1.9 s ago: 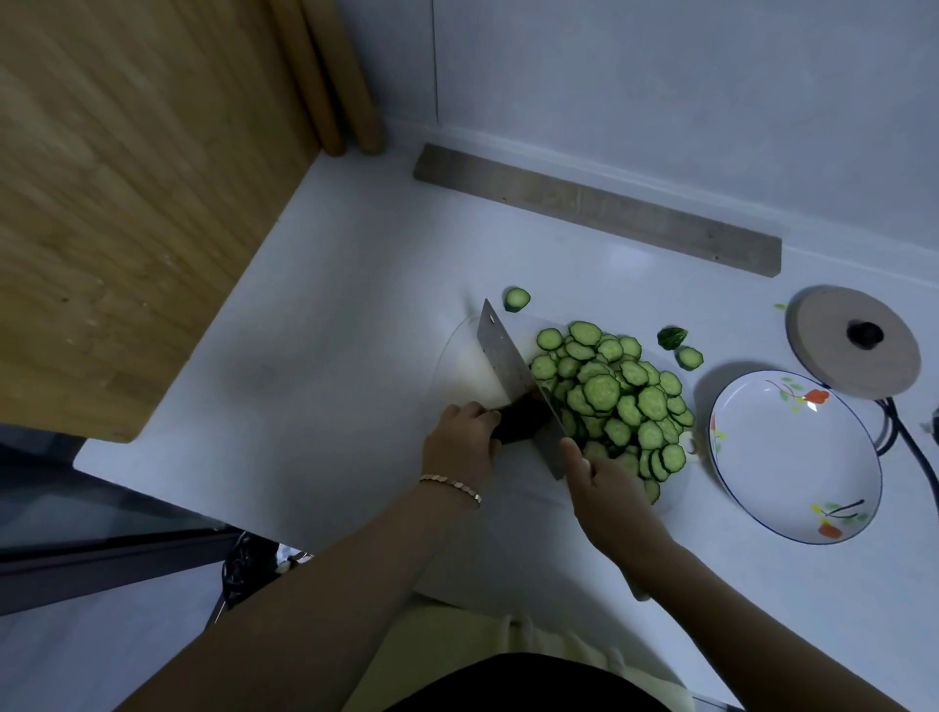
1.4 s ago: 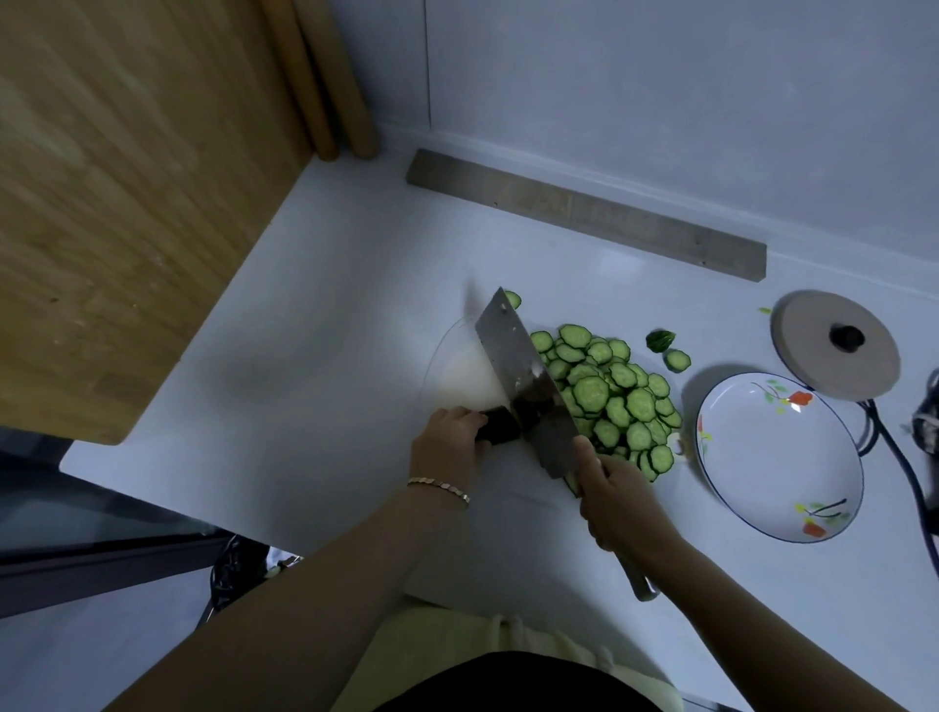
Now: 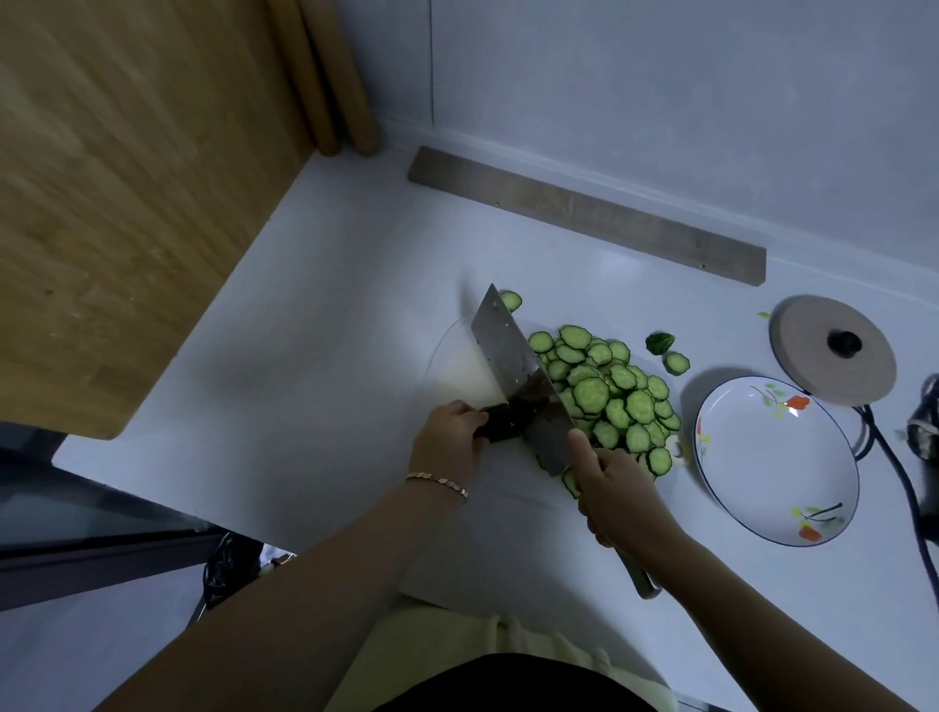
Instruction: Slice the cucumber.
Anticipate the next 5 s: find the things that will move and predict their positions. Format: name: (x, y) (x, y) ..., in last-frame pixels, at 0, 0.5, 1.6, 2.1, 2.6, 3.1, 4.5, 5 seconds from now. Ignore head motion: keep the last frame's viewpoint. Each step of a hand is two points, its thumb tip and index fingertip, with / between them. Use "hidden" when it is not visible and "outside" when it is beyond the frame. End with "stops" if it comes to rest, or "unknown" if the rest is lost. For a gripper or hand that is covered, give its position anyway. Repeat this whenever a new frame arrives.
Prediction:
steel cleaver: (537, 399) (523, 411) (531, 414) (527, 404) (514, 414) (526, 405) (617, 422) (622, 445)
left hand: (474, 439)/(479, 417) (477, 433)/(480, 408) (468, 441)/(474, 416) (466, 440)/(474, 421) (468, 435)/(470, 413) (470, 433)/(469, 413) (587, 411)/(586, 395) (637, 430)/(644, 391)
right hand: (566, 431)/(589, 484) (546, 441)/(561, 496) (557, 442)/(562, 492) (555, 441)/(575, 500) (540, 445)/(548, 497) (554, 442)/(571, 501) (634, 439)/(671, 462) (630, 464)/(675, 480)

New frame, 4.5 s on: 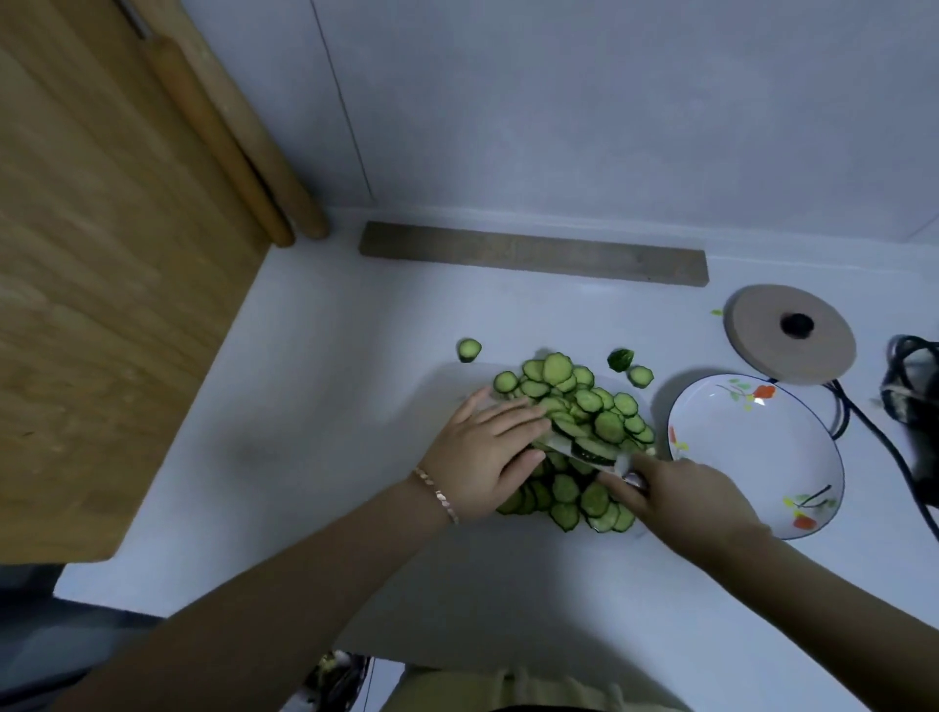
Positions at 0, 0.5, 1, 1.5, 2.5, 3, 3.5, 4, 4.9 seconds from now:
steel cleaver: (580, 451) (589, 472) (593, 464) (501, 454) (499, 462) (482, 452) (471, 466) (485, 454) (464, 460)
dark green cucumber piece: hidden hidden (458, 479) (457, 479) (432, 481) (453, 474) (452, 474) stops
left hand: (542, 447)/(545, 430) (604, 454)/(607, 413) (486, 358)/(489, 342) (458, 520)/(448, 482) (431, 512)/(422, 491) (445, 513)/(448, 481) (442, 505)/(447, 484) (434, 501)/(443, 478) (439, 498)/(445, 483)
right hand: (597, 465)/(639, 480) (598, 491)/(647, 497) (638, 489)/(680, 514) (534, 484)/(566, 535) (531, 481)/(546, 535) (515, 477)/(545, 529) (503, 491)/(538, 542) (513, 478)/(528, 530) (491, 490)/(513, 538)

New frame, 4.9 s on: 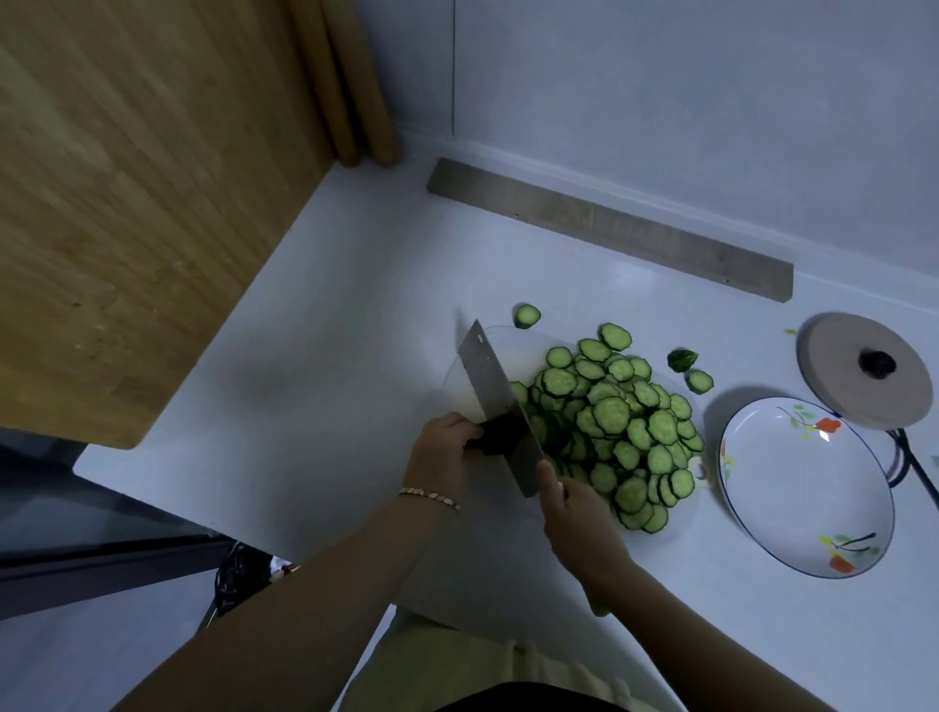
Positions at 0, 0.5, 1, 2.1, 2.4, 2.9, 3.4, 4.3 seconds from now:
steel cleaver: (512, 427) (533, 417) (507, 424) (521, 428) (518, 422) (547, 416) (535, 428) (546, 404)
left hand: (473, 458)/(481, 445) (474, 462)/(482, 445) (471, 457)/(483, 443) (475, 452)/(483, 434) (469, 443)/(478, 425) (483, 456)/(486, 437) stops
right hand: (535, 463)/(550, 515) (565, 454)/(582, 510) (533, 459)/(542, 515) (546, 464)/(567, 519) (542, 455)/(551, 510) (576, 452)/(594, 511) (562, 466)/(583, 524) (577, 443)/(592, 503)

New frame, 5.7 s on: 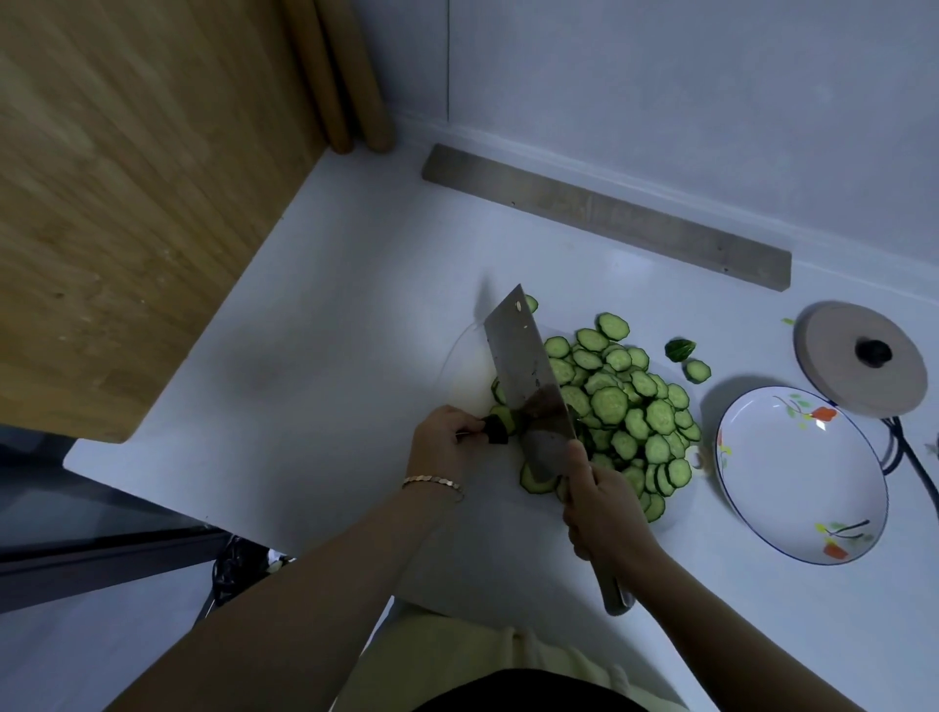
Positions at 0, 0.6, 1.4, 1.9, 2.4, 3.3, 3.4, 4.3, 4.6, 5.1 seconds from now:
steel cleaver: (540, 405) (519, 411) (526, 408) (517, 424) (534, 406) (503, 410) (511, 408) (521, 431) (500, 417) (624, 360)
dark green cucumber piece: (494, 429) (493, 429) (496, 428) (491, 429) (493, 430) (489, 431) (489, 431) (487, 432) (484, 432) (489, 345)
left hand: (471, 438)/(474, 421) (471, 440)/(475, 430) (476, 444)/(478, 431) (476, 443)/(482, 438) (468, 437)/(475, 425) (468, 434)/(476, 423) (464, 433)/(473, 421) (468, 438)/(476, 436) (472, 432)/(476, 427) (489, 344)/(484, 344)
right hand: (565, 441)/(573, 499) (542, 447)/(561, 498) (555, 442)/(570, 502) (540, 455)/(555, 508) (562, 440)/(572, 499) (526, 444)/(536, 497) (535, 439)/(542, 491) (546, 467)/(565, 523) (524, 452)/(535, 507) (648, 397)/(660, 461)

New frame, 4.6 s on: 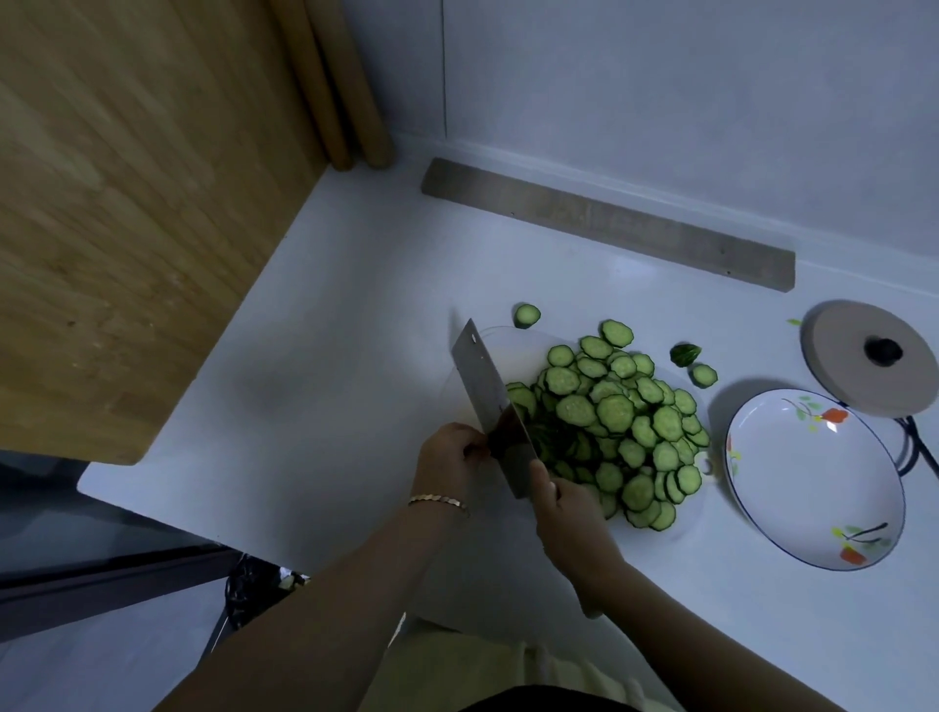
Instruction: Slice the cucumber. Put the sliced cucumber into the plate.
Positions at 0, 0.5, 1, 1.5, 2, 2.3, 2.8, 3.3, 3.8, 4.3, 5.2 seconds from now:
steel cleaver: (505, 429) (627, 368) (664, 424) (642, 492) (745, 494) (747, 506) (778, 537) (783, 535) (829, 535) (761, 505) (698, 484)
dark green cucumber piece: (490, 443) (489, 357) (497, 357) stops
bunch of cucumber slices: hidden hidden hidden hidden hidden hidden hidden hidden (694, 465) (694, 465) (676, 404)
left hand: (478, 443)/(482, 439) (492, 355)/(488, 355) (644, 384)/(649, 325) (655, 457)/(668, 418) (620, 368)/(625, 357) (755, 466)/(757, 449) (632, 453)/(630, 406) (670, 470)/(673, 432) (644, 387)/(614, 406) (639, 420)/(622, 367) (689, 448)/(675, 413)
right hand: (531, 463)/(543, 519) (653, 405)/(667, 469) (695, 451)/(731, 492) (680, 521)/(722, 526) (799, 536)/(844, 571) (796, 564)/(844, 592) (865, 591)/(903, 625) (865, 587)/(891, 620) (864, 605)/(898, 655) (799, 556)/(761, 594) (723, 525)/(718, 555)

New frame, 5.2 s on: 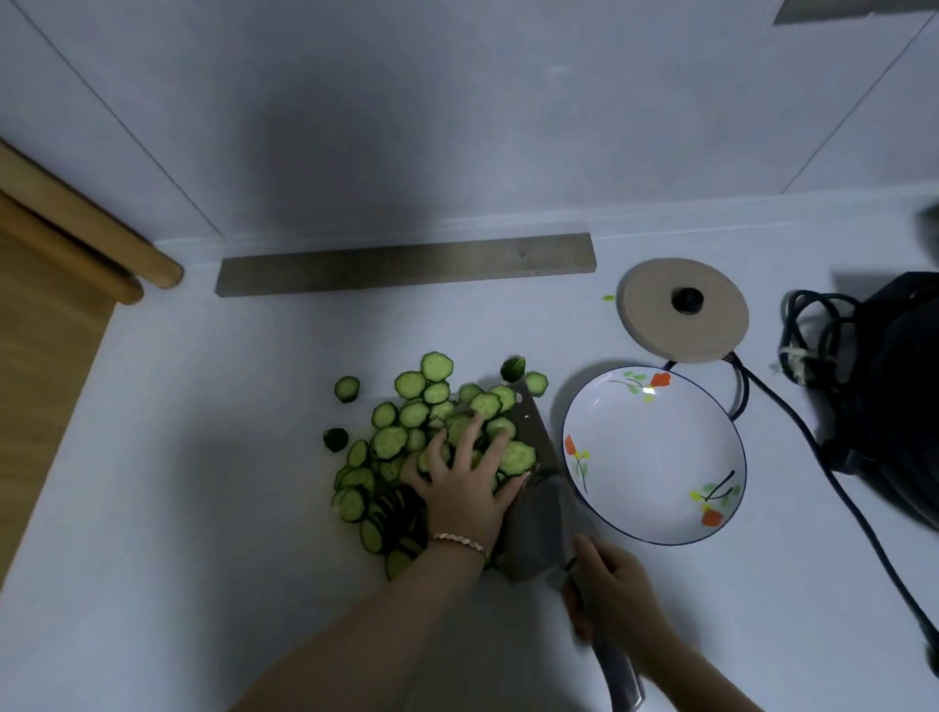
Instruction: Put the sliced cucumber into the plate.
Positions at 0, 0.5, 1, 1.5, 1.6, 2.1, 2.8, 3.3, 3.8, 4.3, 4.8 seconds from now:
steel cleaver: (540, 506) (680, 506) (769, 491) (784, 479) (789, 481) (705, 515) (608, 549) (607, 575) (607, 580) (597, 570) (588, 583)
bunch of cucumber slices: (487, 437) (635, 415) (693, 451) (660, 473) stops
left hand: (522, 472)/(506, 438) (655, 463)/(652, 419) (746, 469)/(710, 393) (691, 441)/(673, 437) (730, 447)/(717, 432) (529, 480)/(530, 465) (511, 537)/(492, 465) (502, 545)/(477, 457) (500, 548)/(472, 464) (503, 534)/(478, 465) (511, 538)/(471, 461)
right hand: (574, 539)/(571, 578) (721, 552)/(735, 610) (810, 545)/(812, 599) (847, 548)/(851, 604) (848, 548)/(851, 604) (762, 584)/(757, 637) (639, 617)/(628, 661) (642, 652)/(626, 689) (644, 649)/(638, 699) (627, 632)/(612, 673) (618, 652)/(602, 695)

